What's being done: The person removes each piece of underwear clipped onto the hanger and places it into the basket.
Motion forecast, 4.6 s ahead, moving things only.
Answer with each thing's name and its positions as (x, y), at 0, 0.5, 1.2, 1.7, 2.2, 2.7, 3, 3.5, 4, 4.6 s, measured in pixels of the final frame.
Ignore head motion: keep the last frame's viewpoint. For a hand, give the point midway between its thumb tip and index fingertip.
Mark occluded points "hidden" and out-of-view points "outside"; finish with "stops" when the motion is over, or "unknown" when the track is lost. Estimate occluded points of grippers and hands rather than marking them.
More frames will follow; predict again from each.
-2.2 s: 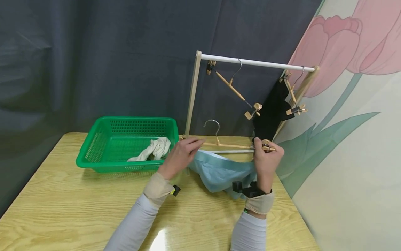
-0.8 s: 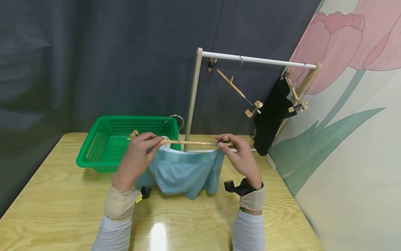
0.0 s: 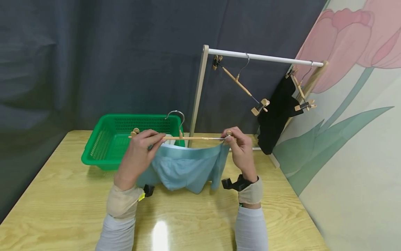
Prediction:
light blue underwear: (185, 166) (176, 177) (177, 182) (177, 182) (169, 177) (169, 178) (168, 179) (168, 182) (176, 188) (176, 188)
wooden clip hanger: (181, 138) (181, 139) (188, 140) (189, 142) (192, 141) (191, 143) (191, 143) (191, 143) (192, 143) (202, 142)
left hand: (170, 140) (169, 139) (176, 141) (179, 141) (154, 127) (157, 137) (157, 138) (156, 139) (157, 138) (167, 136)
right hand: (227, 137) (227, 135) (211, 140) (199, 144) (201, 144) (200, 146) (201, 146) (200, 145) (201, 145) (212, 144)

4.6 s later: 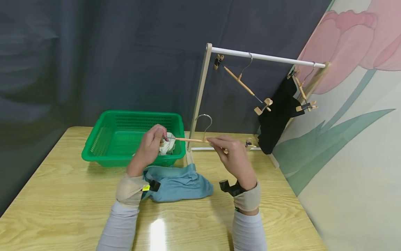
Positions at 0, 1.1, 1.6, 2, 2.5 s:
wooden clip hanger: (204, 141) (240, 156) (258, 144) (275, 122) (283, 90)
left hand: (169, 134) (201, 114) stops
right hand: (214, 143) (249, 160) (264, 147) (284, 123) (291, 96)

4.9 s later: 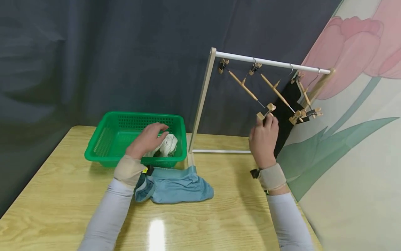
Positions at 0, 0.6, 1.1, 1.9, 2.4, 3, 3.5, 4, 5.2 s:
light blue underwear: (174, 185) (162, 186) (162, 184) (165, 186) (164, 187) (166, 188) (170, 153) (164, 119) (155, 134)
left hand: (173, 130) (120, 134) (102, 140) (99, 140) (100, 140) (100, 141) (99, 139) stops
right hand: (260, 120) (185, 175) (181, 179) (180, 176) (175, 184) (176, 178) (179, 139) (177, 103) (168, 141)

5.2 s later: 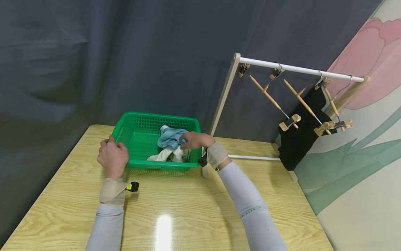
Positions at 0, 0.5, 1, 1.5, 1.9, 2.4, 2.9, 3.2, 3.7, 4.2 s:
black underwear: (301, 132) (301, 132) (301, 132) (301, 132) (301, 132) (301, 126) (305, 122) (307, 122) (308, 126) (295, 152)
wooden clip hanger: (331, 102) (331, 102) (331, 102) (331, 102) (332, 100) (332, 99) (331, 97) (334, 99) (340, 102) (318, 129)
left hand: (118, 138) (131, 139) (192, 135) (215, 126) (217, 126) stops
right hand: (183, 144) (198, 149) (256, 167) (345, 142) (347, 117) (336, 122) (337, 129) (341, 131) (344, 135) (329, 163)

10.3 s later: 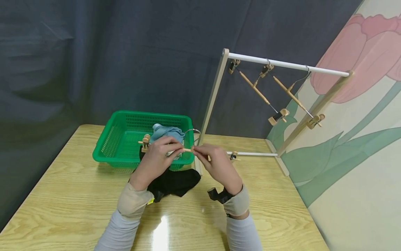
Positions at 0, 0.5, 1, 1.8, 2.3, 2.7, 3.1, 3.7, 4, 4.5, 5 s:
black underwear: (171, 181) (163, 175) (163, 175) (162, 177) (160, 180) (166, 188) stops
wooden clip hanger: (190, 150) (198, 148) (199, 148) (197, 149) (196, 150) (195, 150) (198, 150) (206, 153) (213, 155) (229, 162) (252, 171)
left hand: (189, 151) (163, 129) (165, 137) (162, 138) (159, 139) (158, 140) (161, 140) (173, 141) (182, 143) (200, 131) (209, 121)
right hand: (196, 152) (204, 151) (205, 151) (204, 153) (203, 154) (202, 155) (204, 153) (212, 156) (218, 159) (234, 164) (257, 173)

